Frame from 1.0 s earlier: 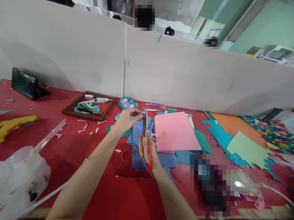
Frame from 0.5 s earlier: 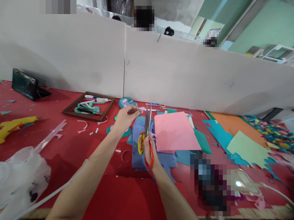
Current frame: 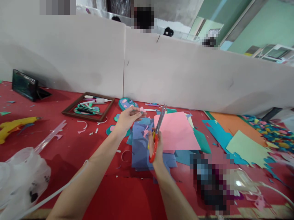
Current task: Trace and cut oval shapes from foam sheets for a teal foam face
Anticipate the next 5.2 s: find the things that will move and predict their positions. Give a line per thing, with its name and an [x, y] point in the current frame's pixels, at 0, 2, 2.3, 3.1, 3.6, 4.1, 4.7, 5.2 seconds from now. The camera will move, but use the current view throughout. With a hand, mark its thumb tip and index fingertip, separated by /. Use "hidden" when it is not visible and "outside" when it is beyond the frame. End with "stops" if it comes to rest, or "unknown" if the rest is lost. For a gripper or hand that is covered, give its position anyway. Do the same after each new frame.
red and yellow scissors: hidden [165, 123] [168, 125] [166, 127] [169, 127] [157, 126] [148, 132] [147, 132]
small pink foam heart: [142, 110] [146, 110] [149, 116] [153, 129] [153, 129] [145, 111] [142, 109] [143, 110]
left hand: [145, 112]/[140, 112] [147, 112]/[142, 112] [149, 119]/[148, 119] [151, 129]/[152, 131] [151, 129]/[151, 131] [144, 114]/[143, 115] [139, 111]/[140, 112] [141, 112]/[140, 113]

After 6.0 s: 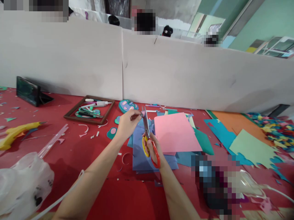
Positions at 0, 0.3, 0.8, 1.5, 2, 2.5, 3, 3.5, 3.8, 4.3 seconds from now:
red and yellow scissors: [147, 134] [147, 134] [148, 134] [148, 134] [148, 134] [147, 135] [153, 131] [167, 129] stops
small pink foam heart: [143, 113] [143, 113] [144, 113] [144, 113] [143, 113] [141, 113] [144, 114] [150, 128] [153, 131] [152, 131]
left hand: [141, 116]/[142, 117] [141, 116]/[142, 117] [141, 116]/[142, 117] [141, 117]/[143, 117] [141, 117]/[141, 118] [140, 115]/[139, 116] [142, 116]/[140, 115] [150, 128]/[149, 128] [152, 131]/[150, 131] [152, 131]/[150, 132]
right hand: [147, 140]/[142, 137] [147, 139]/[142, 137] [148, 141]/[142, 136] [146, 140]/[142, 137] [145, 139]/[141, 139] [145, 142]/[141, 138] [149, 137]/[147, 134] [156, 131]/[158, 130] stops

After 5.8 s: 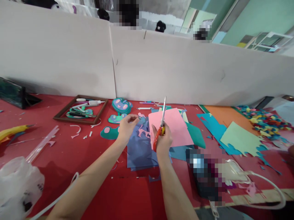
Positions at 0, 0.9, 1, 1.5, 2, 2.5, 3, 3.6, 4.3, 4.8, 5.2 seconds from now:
red and yellow scissors: [162, 125] [155, 130] stops
small pink foam heart: [140, 116] [141, 123] [142, 123] [142, 127] [140, 130] [139, 131] [138, 132] [139, 131] [138, 130] [137, 131] [132, 133]
teal foam face with two pink cheeks: [110, 133] [110, 133] [110, 133] [110, 133] [110, 133] [110, 133] [110, 133] [110, 133] [114, 134] [119, 123] [132, 128]
left hand: [139, 118]/[137, 119] [142, 130]/[142, 130] [142, 131]/[142, 130] [136, 127]/[138, 128] [135, 127]/[138, 130] [136, 127]/[138, 130] [136, 126]/[138, 129] [133, 129]/[132, 136] [108, 132]/[104, 131] [111, 121]/[109, 121] [125, 125]/[124, 125]
right hand: [154, 126]/[160, 123] [144, 126]/[145, 129] [145, 126]/[145, 129] [145, 126]/[143, 128] [141, 129]/[141, 131] [141, 132]/[142, 133] [140, 132]/[141, 135] [141, 130]/[142, 133] [139, 130]/[140, 132] [138, 131]/[139, 134] [134, 133]/[134, 134]

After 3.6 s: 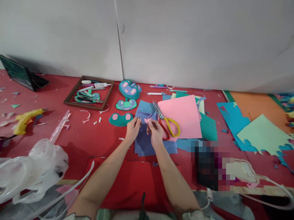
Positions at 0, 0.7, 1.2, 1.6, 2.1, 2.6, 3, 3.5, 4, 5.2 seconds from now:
small pink foam heart: [147, 121] [146, 121] [144, 121] [139, 123] [140, 122] [142, 120] [144, 124] [144, 122] [143, 121] [141, 130]
teal foam face with two pink cheeks: [121, 120] [121, 121] [126, 114] [139, 119] [140, 119] [141, 117] [144, 121] [144, 120] [144, 118] [142, 133]
left hand: [140, 118]/[139, 126] [116, 119]/[112, 117] [117, 110]/[116, 108] [132, 114]/[131, 113] [133, 114]/[132, 113] [141, 121]/[137, 116] [142, 124]/[139, 116] [142, 122]/[141, 118] [141, 120]/[139, 115] [140, 130]/[129, 114]
right hand: [149, 121]/[150, 123] [147, 120]/[148, 122] [146, 122]/[147, 124] [141, 123]/[141, 124] [143, 122]/[143, 123] [146, 122]/[150, 118] [148, 121]/[154, 115] [148, 120]/[155, 112] [147, 119]/[155, 111] [173, 123]/[172, 121]

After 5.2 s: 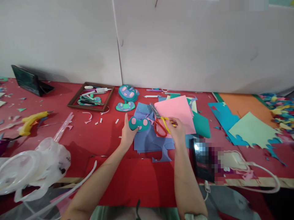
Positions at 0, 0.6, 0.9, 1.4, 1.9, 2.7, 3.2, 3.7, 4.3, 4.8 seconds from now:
red and yellow scissors: [159, 119] [159, 117] [172, 110] [187, 121] stops
pink sheet: [176, 114] [175, 114] [175, 116] [168, 114] [171, 114] [176, 113] [171, 113] [175, 111] [179, 113] [181, 115]
left hand: [138, 128]/[128, 114] [141, 132]/[138, 119] [141, 133]/[138, 120] [141, 133]/[138, 122] [141, 133]/[138, 122] [166, 118]/[169, 118] unknown
right hand: [168, 120]/[168, 119] [166, 129]/[164, 119] [179, 122]/[179, 114] [158, 125]/[161, 118] unknown

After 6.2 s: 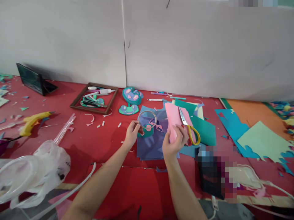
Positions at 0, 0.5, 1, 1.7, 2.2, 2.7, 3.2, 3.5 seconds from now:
teal foam face with two pink cheeks: [146, 130] [146, 130] [146, 130] [138, 126] [138, 129] stops
thin roll of tape: [147, 120] [146, 120] [153, 124] [153, 122] [158, 125] [157, 127] [153, 125] [155, 129]
left hand: [141, 123]/[139, 126] [141, 123]/[138, 126] [147, 128]/[143, 128] [149, 131]/[148, 122] [151, 133]/[153, 131] [152, 136]/[152, 133] [150, 136]/[150, 132] [152, 139]/[150, 134]
right hand: [171, 133]/[172, 127] [161, 127]/[155, 126] [159, 126]/[155, 129] [160, 124]/[157, 130] [166, 126]/[161, 128] [164, 131]/[159, 132] [156, 134]/[151, 135] [164, 132]/[156, 130]

